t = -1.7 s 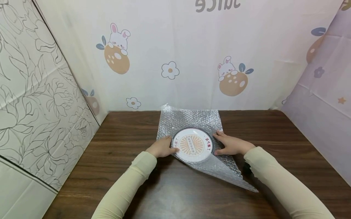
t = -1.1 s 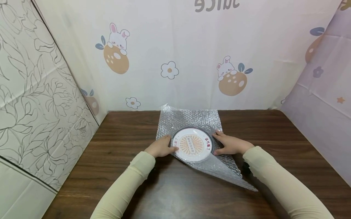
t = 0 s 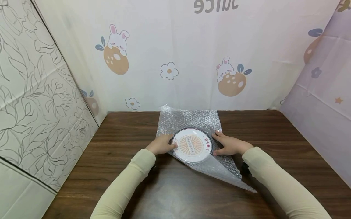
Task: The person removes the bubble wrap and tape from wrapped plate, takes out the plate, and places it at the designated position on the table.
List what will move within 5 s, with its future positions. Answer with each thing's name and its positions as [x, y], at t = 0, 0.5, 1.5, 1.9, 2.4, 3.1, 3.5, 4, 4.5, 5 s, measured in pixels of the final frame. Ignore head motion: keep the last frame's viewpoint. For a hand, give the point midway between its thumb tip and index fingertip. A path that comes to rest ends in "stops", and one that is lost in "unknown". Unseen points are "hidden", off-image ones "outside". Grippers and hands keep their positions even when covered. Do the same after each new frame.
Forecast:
left hand: [182, 141] [181, 141] [177, 142] [175, 142] [170, 144] [168, 154] [170, 164] [173, 164] [175, 164] unknown

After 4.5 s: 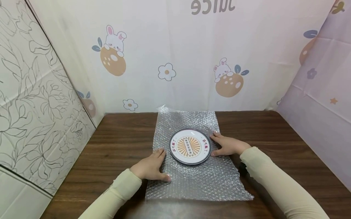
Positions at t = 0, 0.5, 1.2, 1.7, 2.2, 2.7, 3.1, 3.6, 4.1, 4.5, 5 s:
white plate with orange sunburst: [190, 147] [190, 147] [190, 147] [190, 147] [190, 147] [190, 146] [191, 147] [190, 147] [191, 147] [190, 146] [193, 140]
right hand: [216, 145] [216, 145] [217, 144] [218, 133] [210, 128] [211, 134] [212, 138] [212, 139] [212, 140] [212, 138] [216, 132]

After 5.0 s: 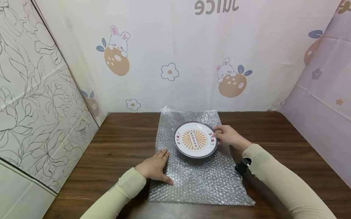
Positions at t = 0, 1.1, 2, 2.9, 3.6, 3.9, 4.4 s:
white plate with orange sunburst: [196, 140] [221, 129] [242, 130] [251, 137] [252, 140] stops
right hand: [219, 132] [246, 124] [268, 128] [278, 135] [279, 139] stops

